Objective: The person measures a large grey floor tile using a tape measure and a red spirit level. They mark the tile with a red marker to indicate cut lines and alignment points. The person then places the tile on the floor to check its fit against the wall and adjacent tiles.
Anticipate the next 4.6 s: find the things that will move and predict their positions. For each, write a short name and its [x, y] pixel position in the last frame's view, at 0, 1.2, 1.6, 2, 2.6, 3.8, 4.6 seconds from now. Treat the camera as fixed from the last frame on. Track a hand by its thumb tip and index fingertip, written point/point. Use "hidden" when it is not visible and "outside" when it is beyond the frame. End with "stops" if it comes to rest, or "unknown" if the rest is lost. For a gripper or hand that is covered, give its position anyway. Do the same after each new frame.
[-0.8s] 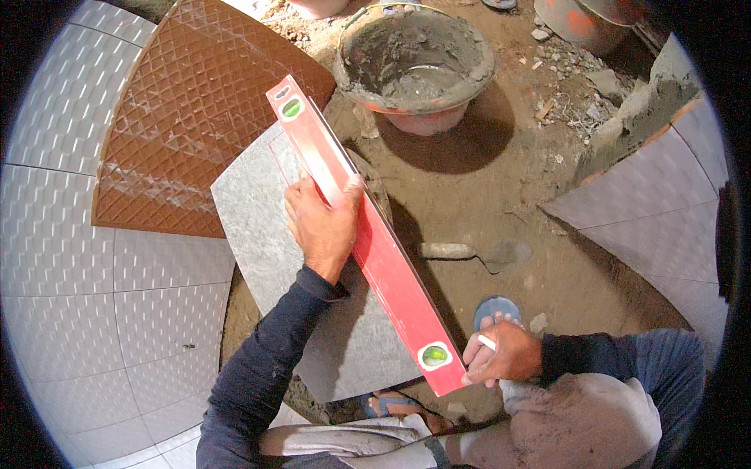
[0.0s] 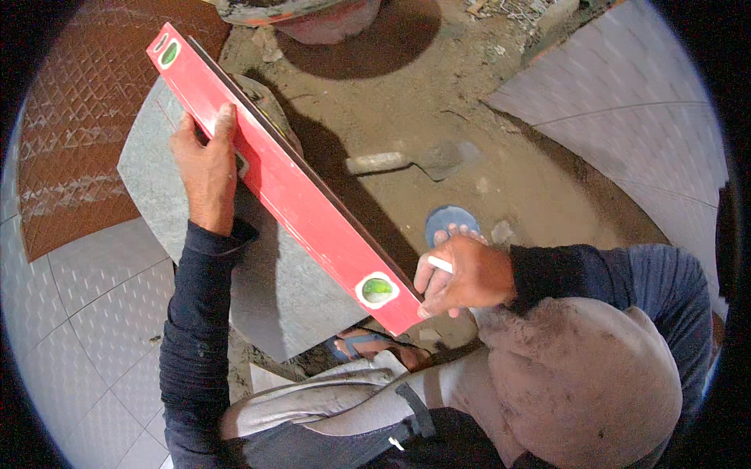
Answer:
red spirit level: [272, 176] [252, 163] [242, 148] [237, 145] [238, 147] [274, 181] [257, 165]
red marker pen: [439, 265] [393, 108] [195, 21] [205, 11] [196, 37] [461, 286] [275, 75]
white marker cap: [440, 263] [406, 53] [223, 8] [225, 0] hidden [495, 276] [284, 34]
left hand: [229, 107]/[225, 108] [238, 120]/[207, 119] [241, 120]/[203, 116] [241, 121]/[197, 115] [241, 121]/[201, 115] [229, 107]/[221, 109] [241, 111]/[209, 108]
right hand: [425, 316]/[427, 295] [364, 57]/[377, 98] [204, 10]/[205, 12] [211, 6]/[216, 3] [208, 33]/[210, 32] [473, 295]/[468, 287] [271, 71]/[288, 64]

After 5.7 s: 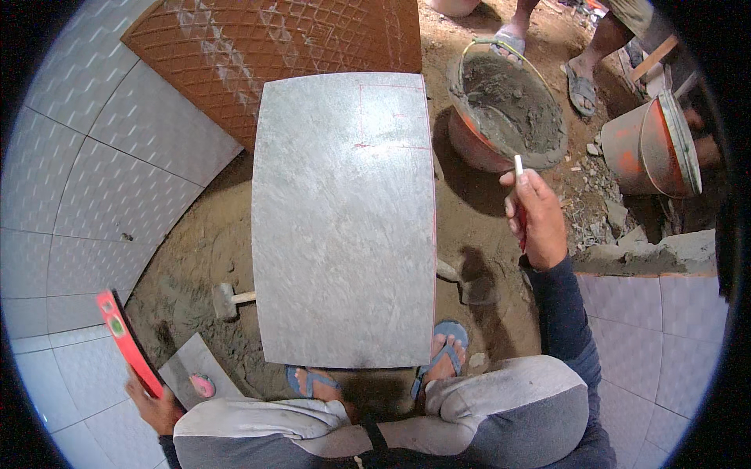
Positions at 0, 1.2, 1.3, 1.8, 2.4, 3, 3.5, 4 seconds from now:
red spirit level: [129, 348] [183, 411] stops
red marker pen: [521, 202] [388, 265] [393, 264] [513, 191] [453, 212] [652, 353] hidden hidden
white marker cap: [519, 165] [362, 261] [373, 259] [392, 206] [392, 219] hidden hidden hidden
left hand: [161, 387]/[132, 365] [341, 266]/[343, 251] [358, 262]/[356, 252] [380, 209]/[394, 214] [384, 223]/[394, 228] [261, 147]/[264, 139] [247, 171]/[258, 173] [246, 172]/[265, 178]
right hand: [521, 175]/[502, 181] [385, 277]/[389, 268] [386, 277]/[391, 269] [542, 179]/[540, 166] [471, 214]/[478, 211] [616, 307]/[599, 299] unknown

